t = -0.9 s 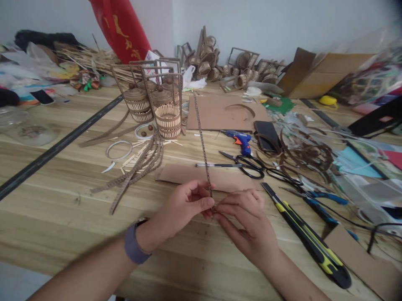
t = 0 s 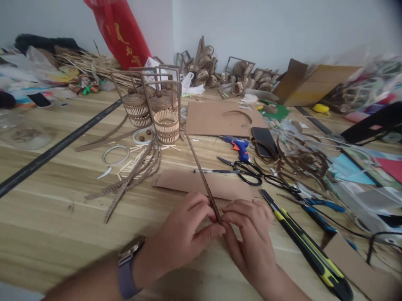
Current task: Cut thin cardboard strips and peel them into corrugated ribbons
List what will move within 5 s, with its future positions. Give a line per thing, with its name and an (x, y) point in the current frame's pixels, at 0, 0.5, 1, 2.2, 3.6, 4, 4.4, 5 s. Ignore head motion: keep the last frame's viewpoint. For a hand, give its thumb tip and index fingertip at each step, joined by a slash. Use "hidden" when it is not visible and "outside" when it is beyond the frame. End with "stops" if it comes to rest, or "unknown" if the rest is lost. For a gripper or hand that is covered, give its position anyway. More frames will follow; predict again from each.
thin cardboard strip: (203, 177) (207, 169) (209, 174) (215, 178) (212, 184) (215, 177) stops
left hand: (224, 228)/(218, 226) (222, 221)/(217, 222) (227, 219)/(217, 223) (217, 224)/(214, 226) (208, 221)/(212, 227) (205, 220)/(207, 229) (203, 221)/(205, 230) (208, 217)/(209, 230)
right hand: (229, 218)/(222, 220) (225, 212)/(222, 217) (229, 211)/(223, 218) (223, 223)/(217, 221) (221, 220)/(216, 222) (214, 222)/(208, 221) (216, 220)/(211, 222) (215, 220)/(211, 221)

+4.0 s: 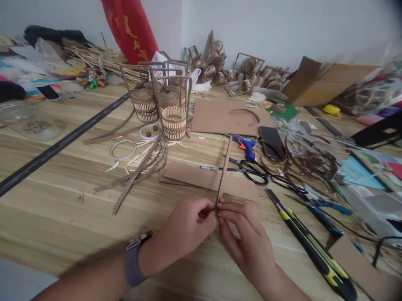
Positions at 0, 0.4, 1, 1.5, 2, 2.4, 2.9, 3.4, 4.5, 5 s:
thin cardboard strip: (223, 174) (223, 179) (222, 176) (226, 180) (235, 174) (236, 176) (224, 178) (230, 170) (237, 173) (233, 177)
left hand: (212, 215)/(214, 224) (209, 216)/(211, 225) (214, 212)/(215, 225) (213, 216)/(217, 224) (221, 209)/(218, 223) (215, 213)/(217, 225) (225, 214)/(225, 225) (221, 210)/(222, 223) (224, 214)/(224, 231) (221, 215)/(222, 230)
right hand: (221, 217)/(215, 216) (223, 216)/(218, 218) (222, 216)/(218, 216) (227, 214)/(224, 219) (220, 218)/(218, 211) (223, 217)/(219, 214) (229, 218)/(224, 215) (227, 217)/(219, 218) (231, 219)/(223, 216) (227, 220)/(225, 215)

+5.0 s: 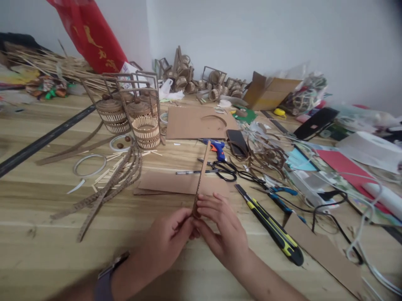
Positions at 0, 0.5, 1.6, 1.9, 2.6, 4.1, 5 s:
thin cardboard strip: (202, 179) (185, 188) (239, 147) (216, 159) (181, 173) (181, 178) (197, 177)
left hand: (193, 217)/(196, 230) (193, 225)/(195, 239) (175, 193)/(181, 195) (205, 225)/(208, 219) (197, 214)/(192, 214) (198, 215)/(194, 219) (188, 224)/(189, 230)
right hand: (198, 220)/(195, 215) (201, 229)/(196, 227) (220, 191)/(211, 192) (209, 200)/(201, 203) (201, 218)/(194, 218) (200, 217)/(196, 220) (195, 218)/(194, 222)

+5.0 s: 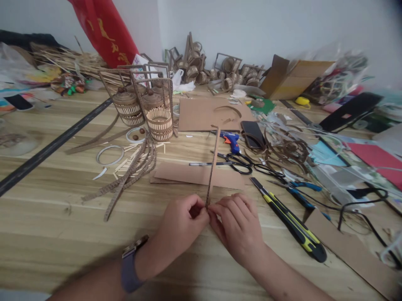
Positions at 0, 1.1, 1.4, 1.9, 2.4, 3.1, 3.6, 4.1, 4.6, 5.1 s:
thin cardboard strip: (213, 168) (209, 173) (206, 174) (210, 173) (209, 175) (212, 175) (208, 175) (203, 162) (202, 163) (198, 160)
black scissors: (234, 161) (234, 161) (234, 161) (234, 161) (234, 161) (234, 161) (234, 161) (234, 161) (233, 161) (250, 164)
left hand: (204, 213)/(205, 218) (204, 213)/(201, 219) (203, 214)/(200, 220) (202, 213)/(199, 221) (204, 213)/(205, 218) (204, 215)/(204, 219) (204, 213)/(206, 219) (198, 199)/(197, 207) (199, 198)/(197, 206) (195, 189)/(192, 198)
right hand: (211, 207)/(210, 211) (213, 209)/(210, 212) (212, 209)/(210, 214) (213, 207)/(208, 210) (217, 205)/(214, 208) (214, 208)/(211, 210) (217, 209)/(213, 207) (241, 178)/(237, 179) (239, 163)/(232, 156) (245, 175)/(240, 155)

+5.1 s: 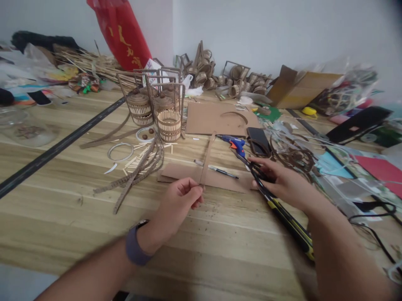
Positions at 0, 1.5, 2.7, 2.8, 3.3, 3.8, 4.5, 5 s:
black scissors: (256, 169) (234, 199) (236, 199) (235, 198) (230, 206) (244, 185) (245, 191) (242, 184)
left hand: (203, 189)/(199, 197) (201, 190)/(198, 199) (200, 190)/(198, 198) (199, 190)/(197, 198) (199, 190)/(195, 198) (201, 187)/(196, 197) (205, 194)/(200, 204) (207, 198)/(201, 206)
right hand: (251, 179)/(246, 160) (225, 205)/(226, 185) (231, 203)/(230, 184) (230, 203)/(229, 184) (224, 207)/(219, 191) (235, 190)/(237, 179) (238, 194)/(246, 183) (235, 189)/(235, 183)

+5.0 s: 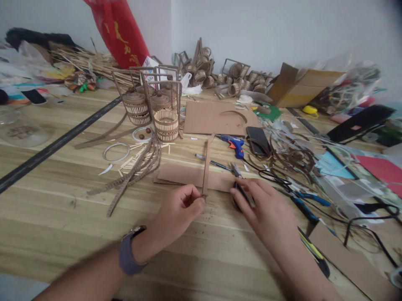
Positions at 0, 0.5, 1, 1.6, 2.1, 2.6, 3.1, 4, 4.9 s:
thin cardboard strip: (207, 166) (201, 176) (208, 174) (211, 176) (213, 179) (215, 174) (212, 176) (219, 181) (221, 179)
left hand: (204, 201)/(197, 209) (206, 213)/(205, 224) (209, 216)/(212, 226) (211, 210)/(212, 218) (205, 214)/(211, 222) (210, 207)/(208, 218) (210, 209)/(208, 217) (207, 208)/(204, 221) (213, 206)/(213, 222)
right hand: (233, 191)/(232, 184) (219, 212)/(213, 212) (222, 213)/(217, 217) (218, 210)/(214, 212) (220, 210)/(218, 214) (218, 210)/(215, 211) (221, 210)/(217, 213) (222, 205)/(223, 208) (225, 208)/(223, 209)

